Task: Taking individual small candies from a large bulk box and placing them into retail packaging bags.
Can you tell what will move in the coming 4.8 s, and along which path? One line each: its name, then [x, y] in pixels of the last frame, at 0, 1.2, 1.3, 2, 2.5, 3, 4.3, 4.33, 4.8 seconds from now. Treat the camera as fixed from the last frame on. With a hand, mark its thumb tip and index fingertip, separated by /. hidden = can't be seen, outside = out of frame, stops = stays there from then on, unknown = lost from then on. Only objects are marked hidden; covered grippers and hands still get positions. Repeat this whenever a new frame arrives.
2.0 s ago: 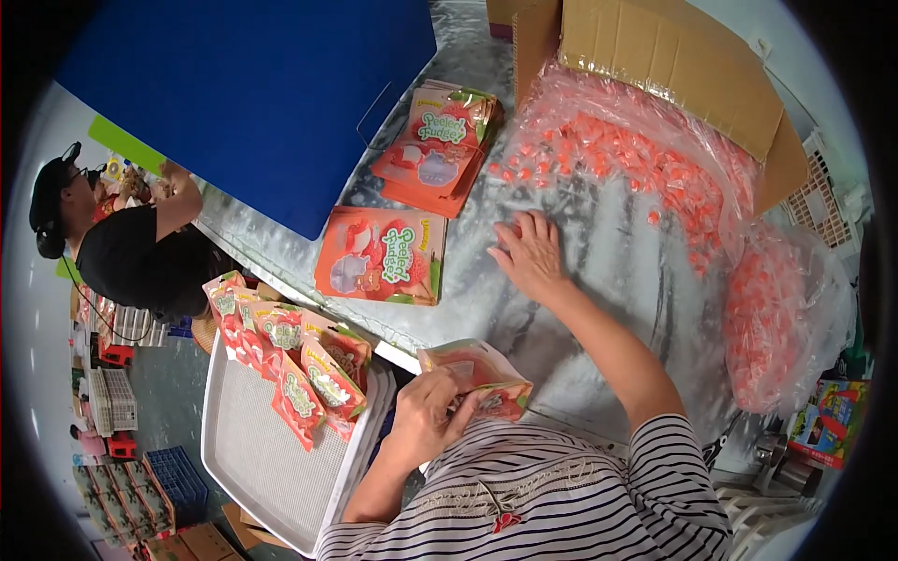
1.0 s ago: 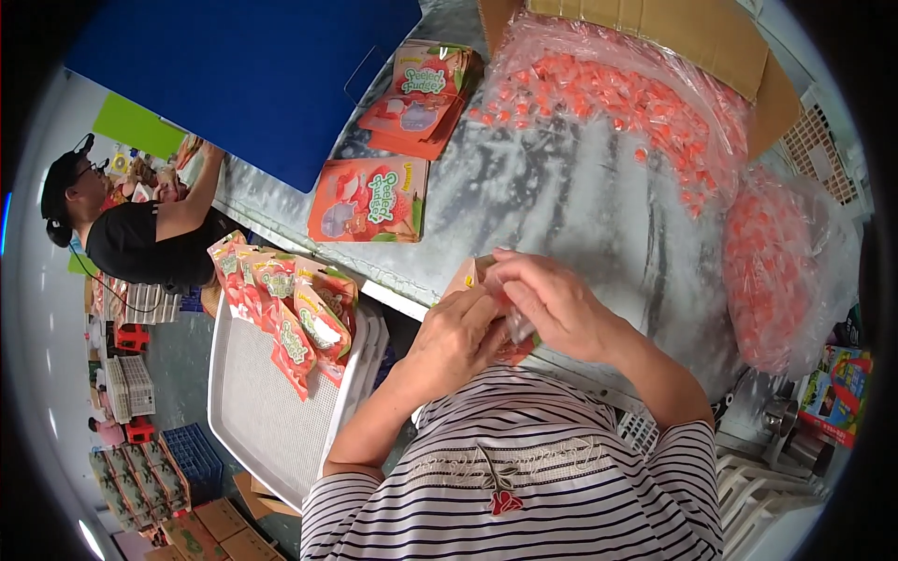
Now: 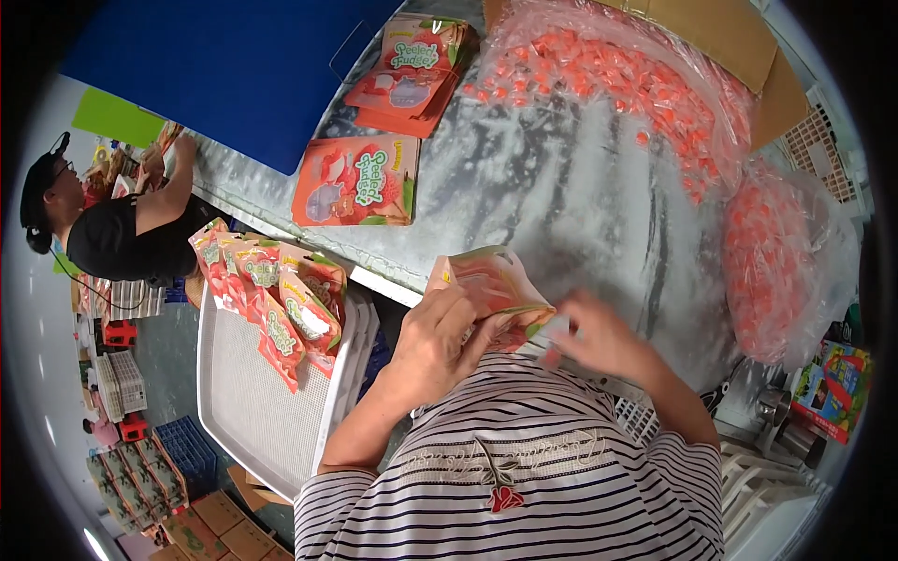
red Peeled Fudge pouch: [494, 297] [510, 300] [509, 296] [569, 323] [572, 349] [558, 327] [529, 308] stops
left hand: [498, 325]/[483, 315] [532, 349]/[528, 334] [531, 354]/[533, 336] [537, 326]/[553, 305] [559, 333]/[573, 316] [535, 312]/[551, 302] [506, 280]/[510, 276] [504, 280]/[507, 275] [512, 273]/[517, 267]
right hand: [560, 317]/[560, 309] [551, 350]/[552, 312] [550, 362]/[547, 321] [593, 374]/[598, 340] [582, 398]/[577, 365] [580, 359]/[578, 332] [553, 287]/[540, 269] [548, 289]/[537, 270] [552, 276]/[542, 265]

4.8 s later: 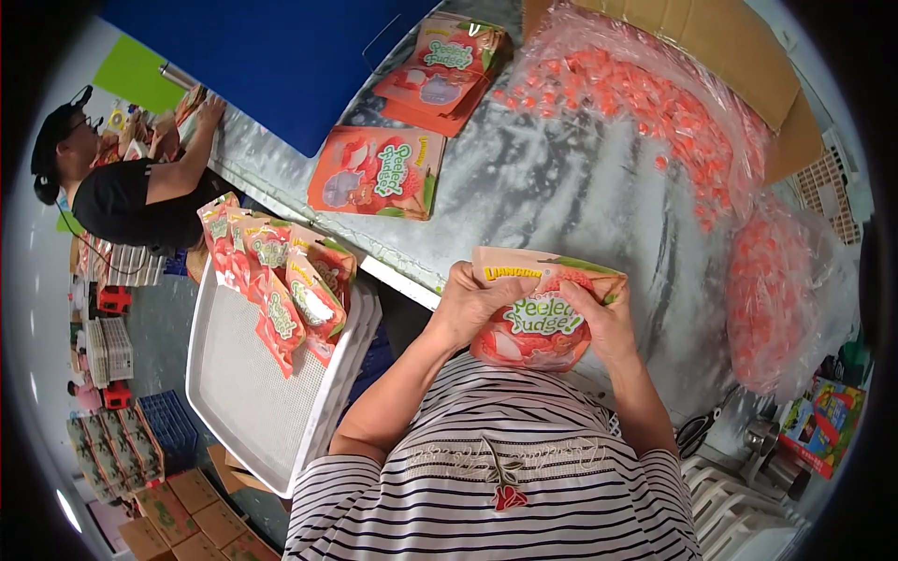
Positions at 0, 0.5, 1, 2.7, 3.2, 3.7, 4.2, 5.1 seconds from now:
red Peeled Fudge pouch: [540, 310] [580, 258] [277, 274] [357, 306] [323, 280] [313, 294] stops
red Peeled Fudge pouch: [377, 173] [377, 173] [377, 173] [377, 173] [377, 173] [362, 173] [387, 188] [486, 254]
filled red candy pouch: [279, 321] [279, 321] [279, 321] [327, 308] [321, 313] [313, 330] [295, 338] [316, 344]
left hand: [524, 280]/[529, 275] [539, 292]/[490, 220] [319, 282]/[245, 274] [300, 327]/[295, 320] [296, 326]/[297, 320] [283, 333]/[288, 326] [275, 307]/[270, 294] [500, 364]/[520, 345]
right hand: [562, 287]/[553, 276] [645, 242]/[633, 251] [349, 325]/[329, 288] [430, 266]/[419, 247] [348, 285]/[358, 281] [398, 223]/[397, 193] [462, 227]/[450, 205] [532, 268]/[542, 284]

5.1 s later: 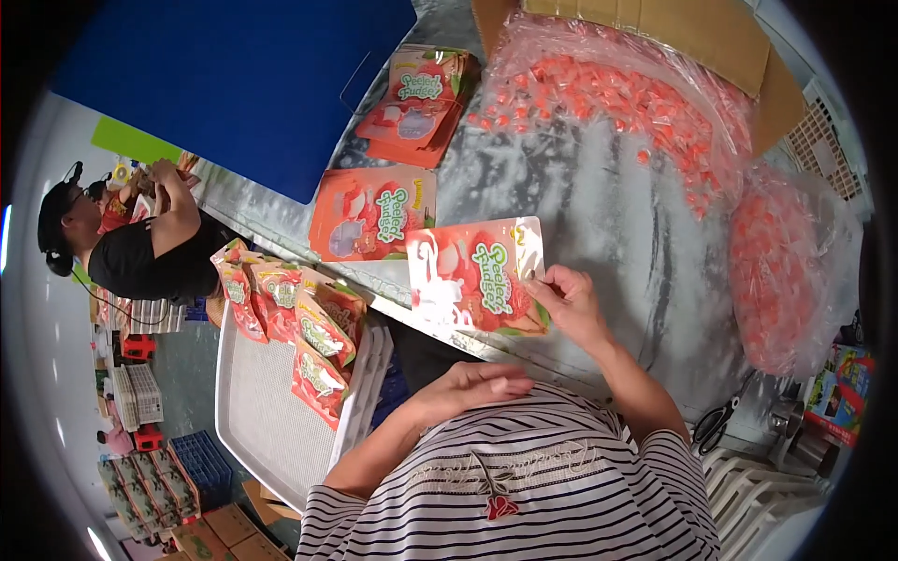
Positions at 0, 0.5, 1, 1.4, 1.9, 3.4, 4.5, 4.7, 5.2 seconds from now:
red Peeled Fudge pouch: [477, 276] [510, 360] [491, 348] [492, 341] [502, 341] [500, 362] [496, 366] [492, 368] [485, 364]
handful of wrapped red candies: hidden hidden hidden hidden hidden [611, 279] [570, 329] [569, 327] [587, 328]
left hand: [501, 381]/[522, 360] [477, 363]/[505, 337] [501, 364]/[512, 346] [506, 369]/[530, 352] [507, 366]/[519, 352] [500, 375]/[500, 367] [491, 375]/[484, 369] [489, 377]/[482, 371] [481, 376]/[476, 367]
right hand: [527, 284]/[539, 298] [510, 353]/[525, 357] [524, 344]/[527, 333] [541, 314]/[541, 310] [540, 296]/[543, 283] [614, 191]/[616, 161] [568, 328]/[568, 294] [576, 333]/[574, 307] [622, 261]/[611, 248]

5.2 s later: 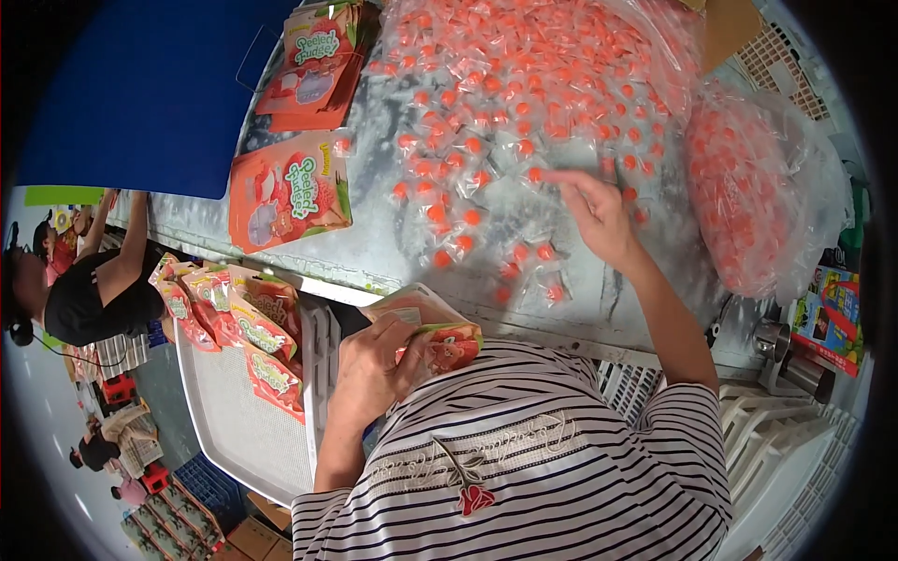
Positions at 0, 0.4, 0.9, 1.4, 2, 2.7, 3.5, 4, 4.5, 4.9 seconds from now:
handful of wrapped red candies: [529, 272] [529, 272] [529, 272] [537, 274] [478, 293] [387, 305] hidden hidden hidden hidden
left hand: [426, 344]/[418, 335] [438, 341]/[429, 334] [430, 338]/[428, 326] [444, 340]/[436, 331] [473, 341]/[476, 321] [464, 339]/[470, 314] [429, 354]/[416, 349] stops
right hand: [564, 191]/[550, 178] [498, 237]/[472, 223] [544, 292]/[553, 228] [536, 277]/[531, 256] [487, 304]/[490, 284] [440, 279]/[447, 268] [455, 165]/[419, 154] [426, 211]/[413, 173] [456, 192]/[441, 184] [523, 211]/[505, 193]

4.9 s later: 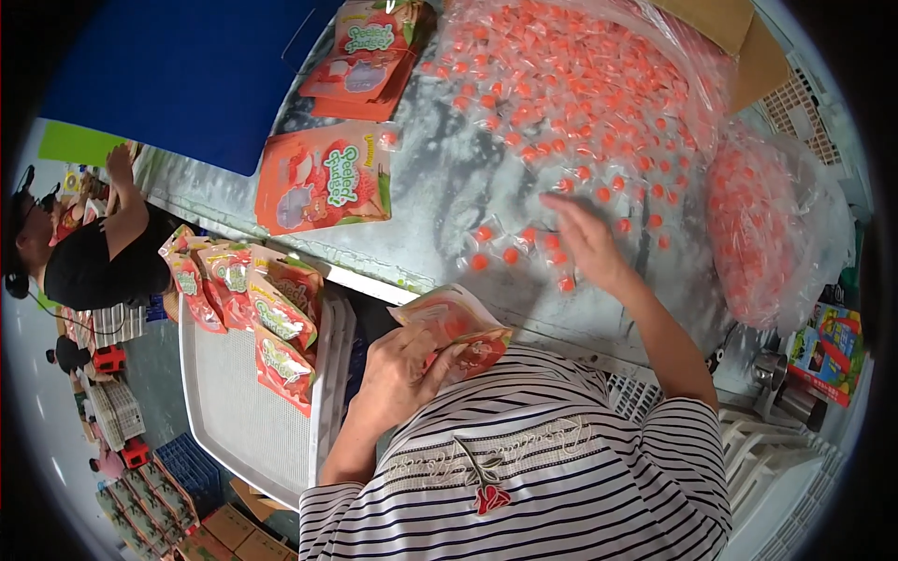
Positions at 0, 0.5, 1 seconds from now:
right hand: [557, 225]/[541, 207] [528, 251]/[531, 221] [512, 211]/[518, 192]

